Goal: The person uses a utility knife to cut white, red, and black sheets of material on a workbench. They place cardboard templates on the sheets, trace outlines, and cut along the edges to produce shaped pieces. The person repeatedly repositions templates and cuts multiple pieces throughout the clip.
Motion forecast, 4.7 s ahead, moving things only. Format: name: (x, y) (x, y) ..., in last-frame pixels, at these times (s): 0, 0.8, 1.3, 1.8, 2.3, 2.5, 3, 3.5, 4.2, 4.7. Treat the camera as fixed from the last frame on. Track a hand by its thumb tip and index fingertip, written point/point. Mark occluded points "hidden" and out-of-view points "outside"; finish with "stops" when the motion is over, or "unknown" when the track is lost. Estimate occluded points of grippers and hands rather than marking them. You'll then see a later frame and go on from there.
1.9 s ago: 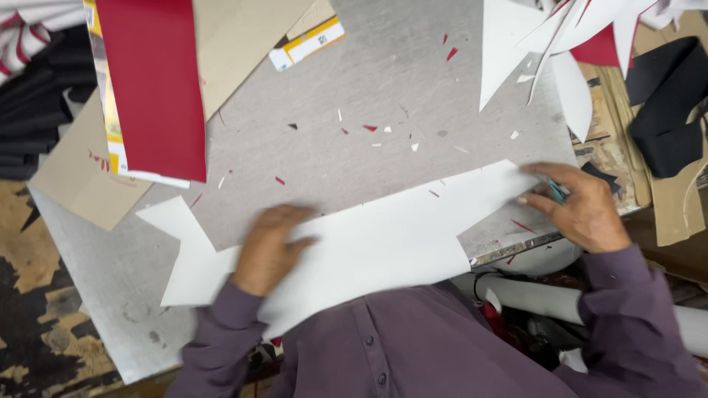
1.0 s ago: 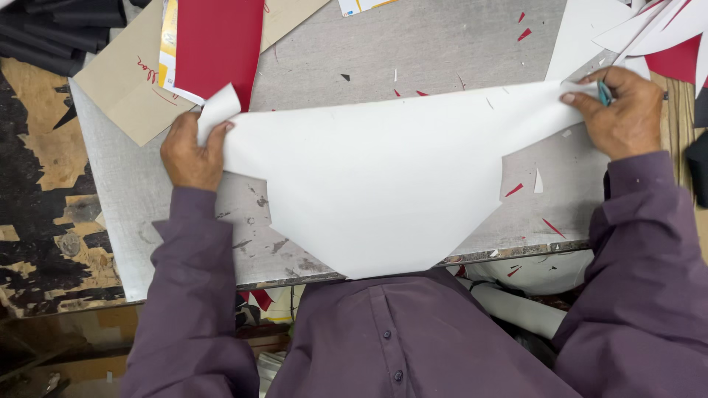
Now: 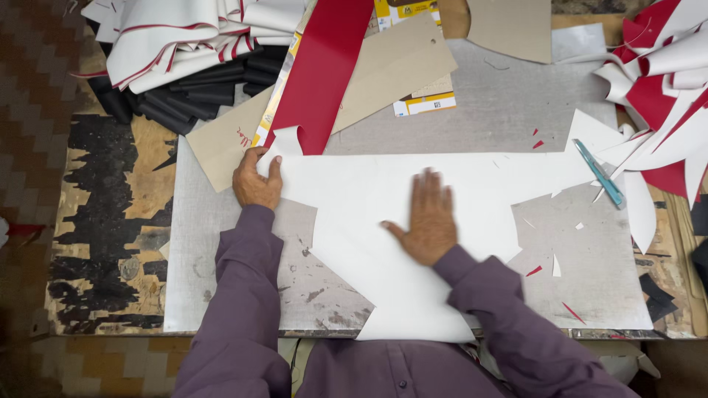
short rectangular cardboard template with yellow printed back: (424, 94) (424, 94) (424, 94) (408, 108) (406, 8) (407, 8) (411, 7) (472, 18) (412, 245) (435, 194)
left hand: (278, 157)/(267, 150) (265, 155)/(258, 153) (390, 241)/(369, 208) (392, 244)/(368, 212) (393, 239)/(369, 207) (393, 240)/(371, 208) (400, 250)/(374, 210) (408, 280)/(386, 211) (353, 250)/(350, 206) (369, 243)/(386, 175)
right hand: (383, 223)/(420, 174) (461, 194)/(497, 153) (447, 141)/(486, 104) (405, 110)/(462, 66) (392, 114)/(463, 66) (403, 109)/(470, 66) (424, 105)/(484, 67) (496, 70)/(510, 60) (485, 262)/(474, 258) (499, 240)/(500, 221)

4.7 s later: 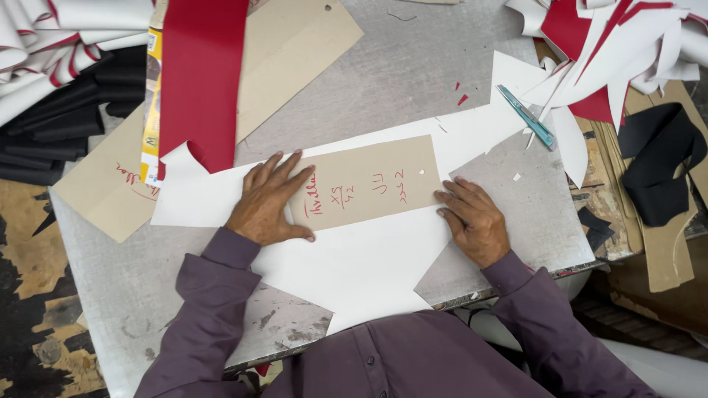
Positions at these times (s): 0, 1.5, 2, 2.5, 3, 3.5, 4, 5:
teal utility knife: (527, 117) (527, 117) (515, 99) (449, 140) (456, 195) (418, 204) (378, 213) (320, 147)
short rectangular cardboard template with yellow printed back: (365, 182) (371, 170) (339, 170) (342, 171) (345, 169) (376, 167) (387, 166) (387, 189)
left hand: (313, 246)/(314, 168) (324, 228)/(312, 161) (415, 199)/(421, 150) (412, 195)/(428, 138) (411, 195)/(428, 135) (314, 206)/(342, 157) (327, 178)/(367, 144) (411, 250)/(382, 205)
right hand: (443, 209)/(440, 191) (452, 193)/(440, 181) (521, 114)/(530, 95) (447, 154)/(448, 128) (456, 195)/(451, 174) (398, 222)/(383, 215) (333, 225)/(316, 219) (329, 201)/(312, 213)

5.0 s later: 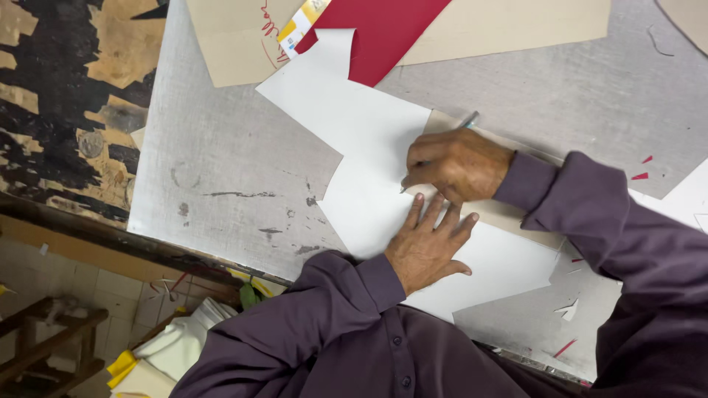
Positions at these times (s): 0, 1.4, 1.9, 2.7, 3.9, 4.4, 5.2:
large white sheet with red underside: (365, 199) (365, 199) (365, 199) (365, 199) (365, 199) (405, 254) (578, 357)
teal utility knife: (465, 124) (492, 71) stops
short rectangular cardboard template with yellow printed back: (492, 208) (476, 175) (480, 174) outside (592, 59) stops
long red strip: (387, 31) (387, 31) outside outside (610, 121) stops
long yellow printed cardboard template: (302, 24) (302, 24) outside (442, 117) (652, 131) stops
left hand: (469, 274)/(472, 216) (458, 277)/(469, 214) (395, 23)/outside outside (434, 135)/(436, 115) (377, 297)/(369, 251) (319, 182)/(321, 172)
right hand: (433, 181)/(410, 182) (499, 186)/(525, 140) (499, 190)/(517, 154) outside (610, 194)/(613, 152) (430, 248)/(454, 216) outside

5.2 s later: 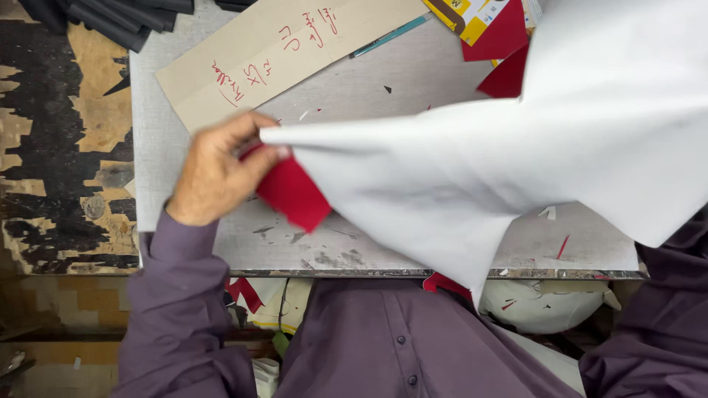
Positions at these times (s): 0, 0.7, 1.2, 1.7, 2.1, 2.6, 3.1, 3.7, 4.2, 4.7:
large white sheet with red underside: (487, 166) (493, 180) (556, 250) (584, 375) outside (386, 150) (385, 157) (397, 175) (376, 176) (384, 227)
left hand: (278, 154)/(278, 145) (400, 160)/(340, 132) (444, 318)/(530, 274) (468, 331)/(496, 322) (442, 321)/(460, 318) (255, 133)/(243, 104) (229, 161)/(186, 136) (224, 178)/(202, 169) (218, 184)/(188, 163) (253, 168)/(226, 145)
right hand: (647, 77)/(660, 33) (645, 200)/(656, 155) (576, 234)/(593, 185) outside outside (554, 143)/(564, 135) (501, 209)/(508, 191) (445, 306)/(457, 296) (369, 217)/(411, 156) (500, 125)/(556, 90)

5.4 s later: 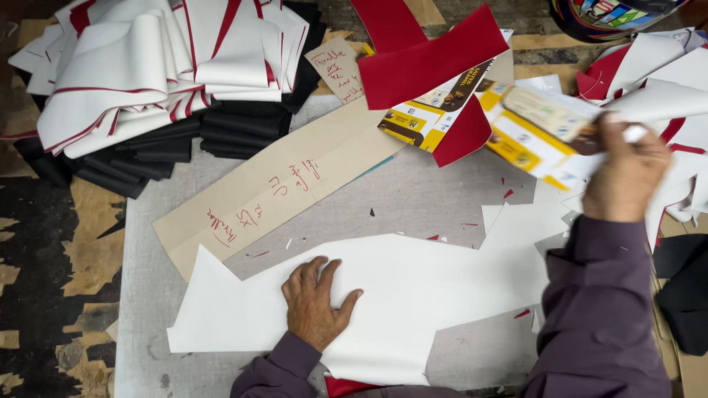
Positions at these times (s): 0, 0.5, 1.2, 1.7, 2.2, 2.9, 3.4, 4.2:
long yellow printed cardboard template: (548, 133) (457, 207) (355, 291) (378, 294) stops
left hand: (358, 294)/(335, 264) (350, 300)/(329, 264) (238, 308)/(233, 281) (267, 350)/(252, 288) (259, 347)/(249, 300) (256, 347)/(250, 293) (251, 351)/(245, 296) (335, 320)/(302, 287)

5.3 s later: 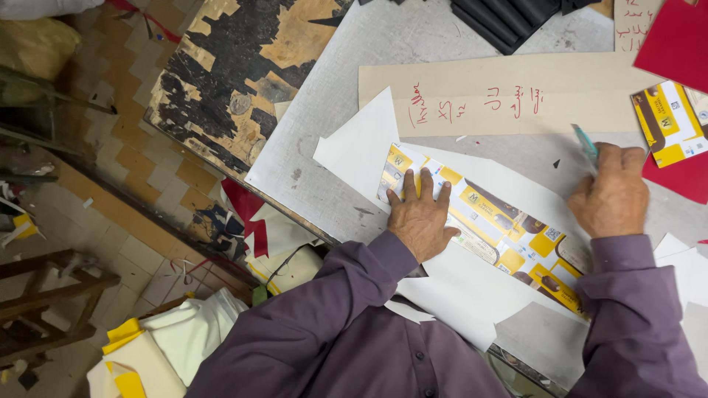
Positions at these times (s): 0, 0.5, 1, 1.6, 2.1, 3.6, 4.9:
teal utility knife: (586, 146) (511, 64) (488, 79) (550, 35) hidden hidden (400, 115)
long yellow printed cardboard template: (487, 221) (485, 217) (490, 225) (480, 225) (498, 235) stops
long beige cardboard template with red writing: (503, 94) (503, 94) (490, 99) (485, 50) hidden (624, 187) (611, 135)
right hand: (581, 179)/(593, 152) (509, 88)/(510, 79) (483, 128)/(490, 55) (541, 49)/(545, 36) unknown

